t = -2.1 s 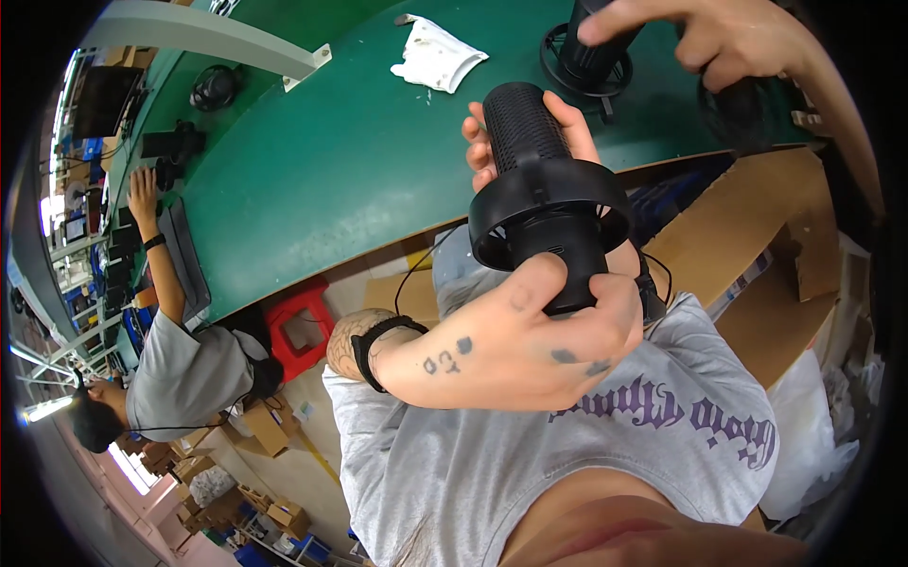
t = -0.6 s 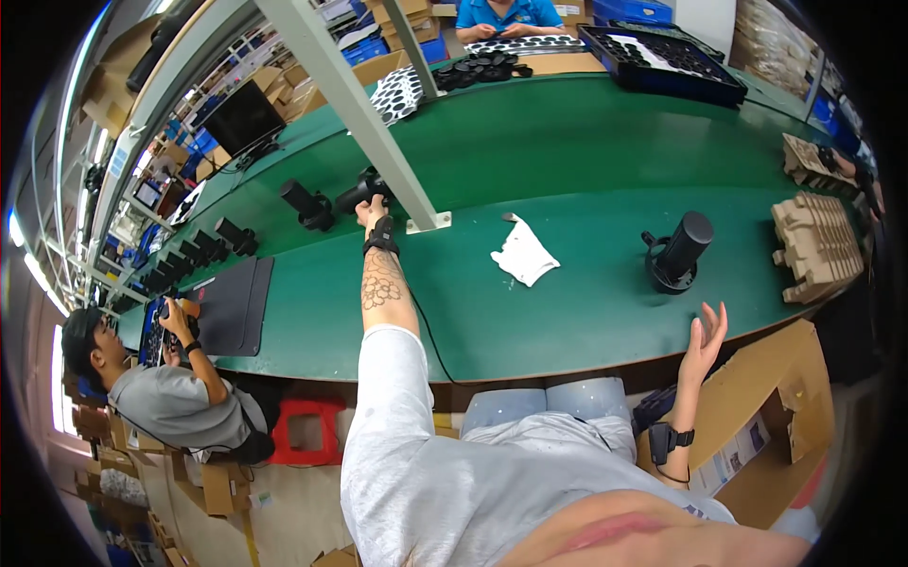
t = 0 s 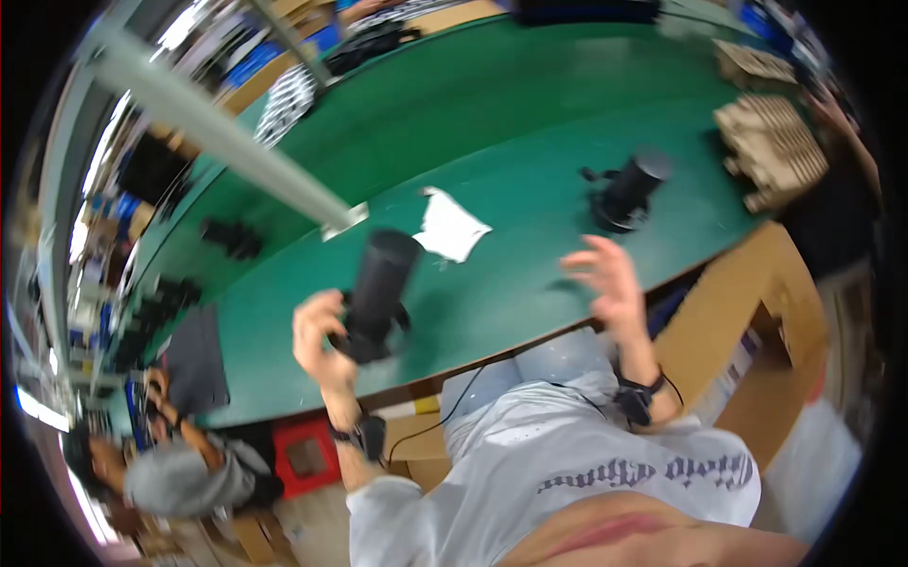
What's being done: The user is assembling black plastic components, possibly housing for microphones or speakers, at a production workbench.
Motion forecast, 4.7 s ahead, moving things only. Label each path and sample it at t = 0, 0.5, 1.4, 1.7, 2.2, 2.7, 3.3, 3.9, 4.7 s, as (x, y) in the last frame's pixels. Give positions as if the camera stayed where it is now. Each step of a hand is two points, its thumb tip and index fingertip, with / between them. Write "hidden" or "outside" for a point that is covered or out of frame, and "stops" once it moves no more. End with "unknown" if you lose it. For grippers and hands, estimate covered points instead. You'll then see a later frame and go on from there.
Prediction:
black microphone with ring mount: (376, 298) (569, 301) (572, 339) (576, 339) (574, 340) (585, 337) (703, 199) (696, 189) (696, 189)
black microphone with ring mount: (231, 237) (231, 237) (231, 237) (231, 237) (231, 237) (231, 237) (231, 237) (231, 237) (363, 281)
left hand: (354, 314)/(342, 326) (545, 368)/(507, 308) (558, 392)/(575, 390) (576, 399)/(604, 410) (578, 410)/(603, 413) (592, 421)/(608, 412) (429, 508)/(434, 500) (280, 227)/(281, 221) (377, 326)/(349, 329)
right hand: (596, 301)/(589, 236) (627, 258)/(578, 242) (613, 260)/(559, 247) (613, 256)/(560, 245) (600, 259)/(550, 254) (624, 258)/(589, 239) (706, 159)/(754, 171) (702, 216)/(730, 216) (625, 298)/(608, 233)

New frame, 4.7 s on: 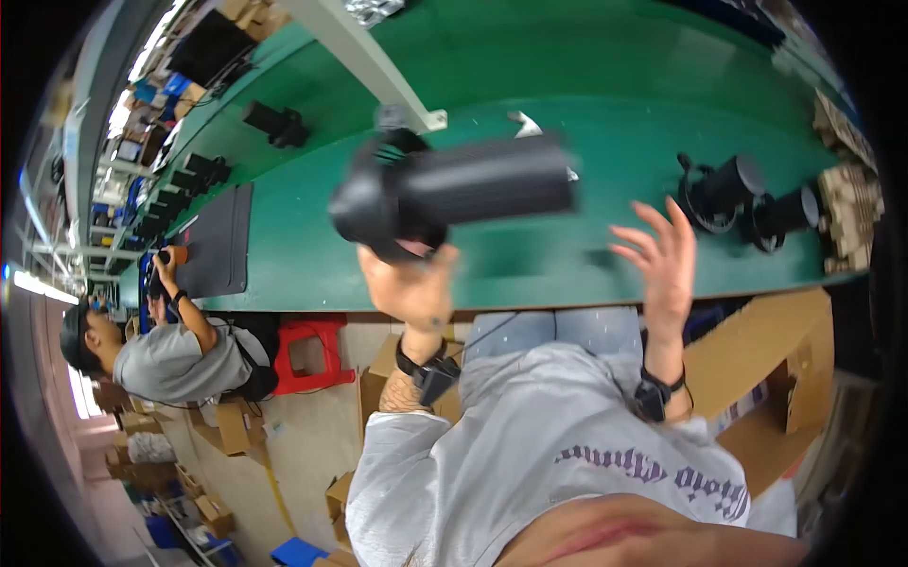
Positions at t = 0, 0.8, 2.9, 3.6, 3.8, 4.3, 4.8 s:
black microphone with ring mount: (440, 189) (601, 307) (634, 256) (647, 194) stops
black microphone with ring mount: (275, 123) (275, 123) (275, 123) (275, 123) (301, 110) (560, 267) (591, 321)
left hand: (437, 242)/(405, 239) (593, 367)/(561, 331) (547, 287)/(553, 287) (317, 121)/(327, 118) (304, 137)/(312, 136) (525, 325)/(514, 329) (569, 379)/(522, 339)
right hand: (693, 293)/(689, 223) (659, 256)/(614, 225) (697, 245)/(692, 191) (635, 225)/(667, 193) (684, 261)/(711, 241) (645, 263)/(621, 208) (643, 262)/(592, 230)

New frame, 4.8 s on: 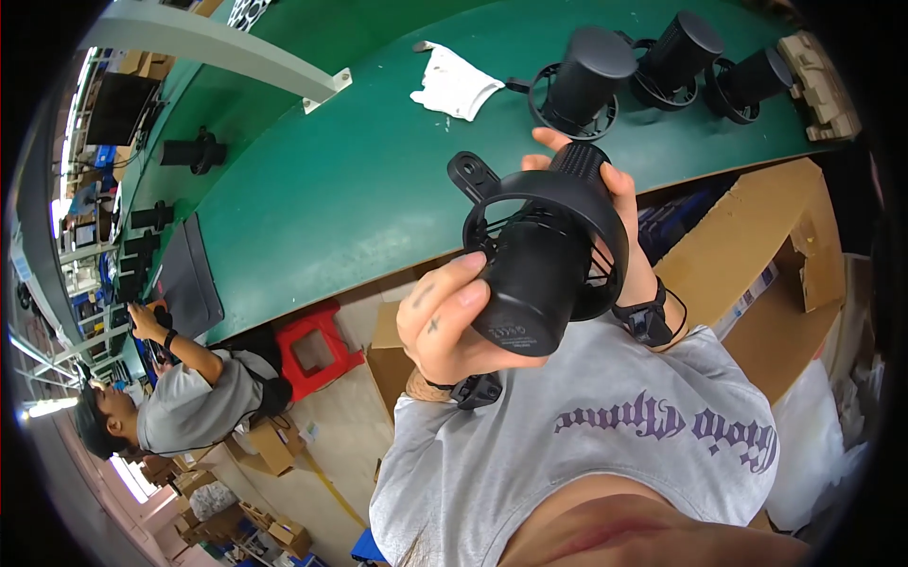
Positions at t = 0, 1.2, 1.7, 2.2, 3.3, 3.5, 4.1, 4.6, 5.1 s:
black microphone with ring mount: (582, 84) (582, 84) (582, 84) outside (715, 22) (715, 22) hidden hidden hidden
black microphone with ring mount: (549, 248) (605, 212) (738, 150) (735, 130) (734, 119) stops
black microphone with ring mount: (193, 152) (193, 152) (193, 152) (193, 152) (193, 152) (215, 124) (534, 204) (561, 222) (573, 226)
left hand: (553, 315)/(472, 290) (613, 316)/(619, 328) (578, 158)/(502, 79) (584, 42)/outside (224, 128)/(240, 129) (231, 122)/(241, 132) (536, 275)/(533, 291) (581, 299)/(548, 281) (582, 322)/(590, 316)
right hand: (608, 158)/(538, 136) (618, 144)/(554, 132) (720, 138)/(772, 139) (720, 122)/(760, 123) (767, 172)/(773, 144) (802, 220)/(810, 183) (600, 141)/(529, 117) (597, 147)/(545, 158) (606, 148)/(546, 154)

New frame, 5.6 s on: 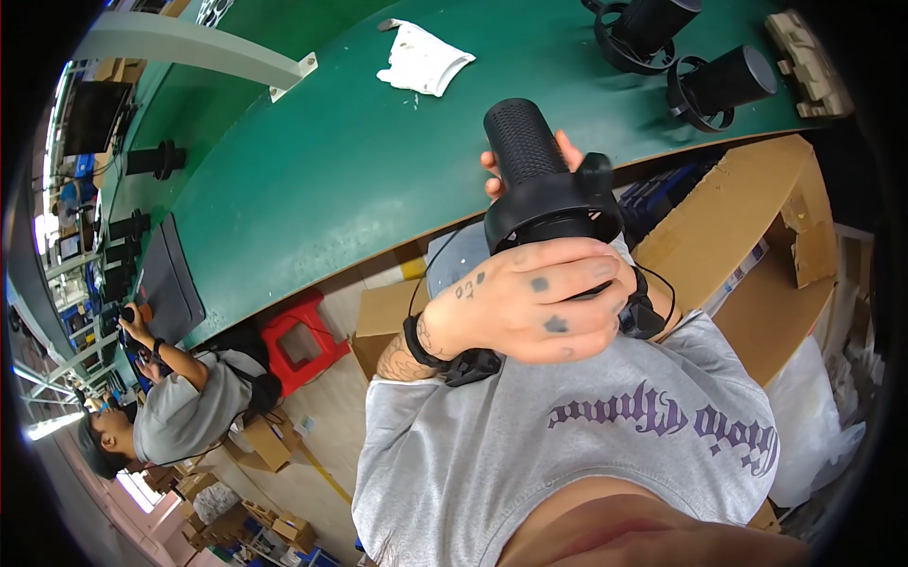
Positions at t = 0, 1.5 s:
black microphone with ring mount: (546, 198) (786, 68)
left hand: (591, 315)/(594, 313) (413, 125)/(396, 105)
right hand: (555, 127)/(483, 144) (764, 46)/(779, 54)

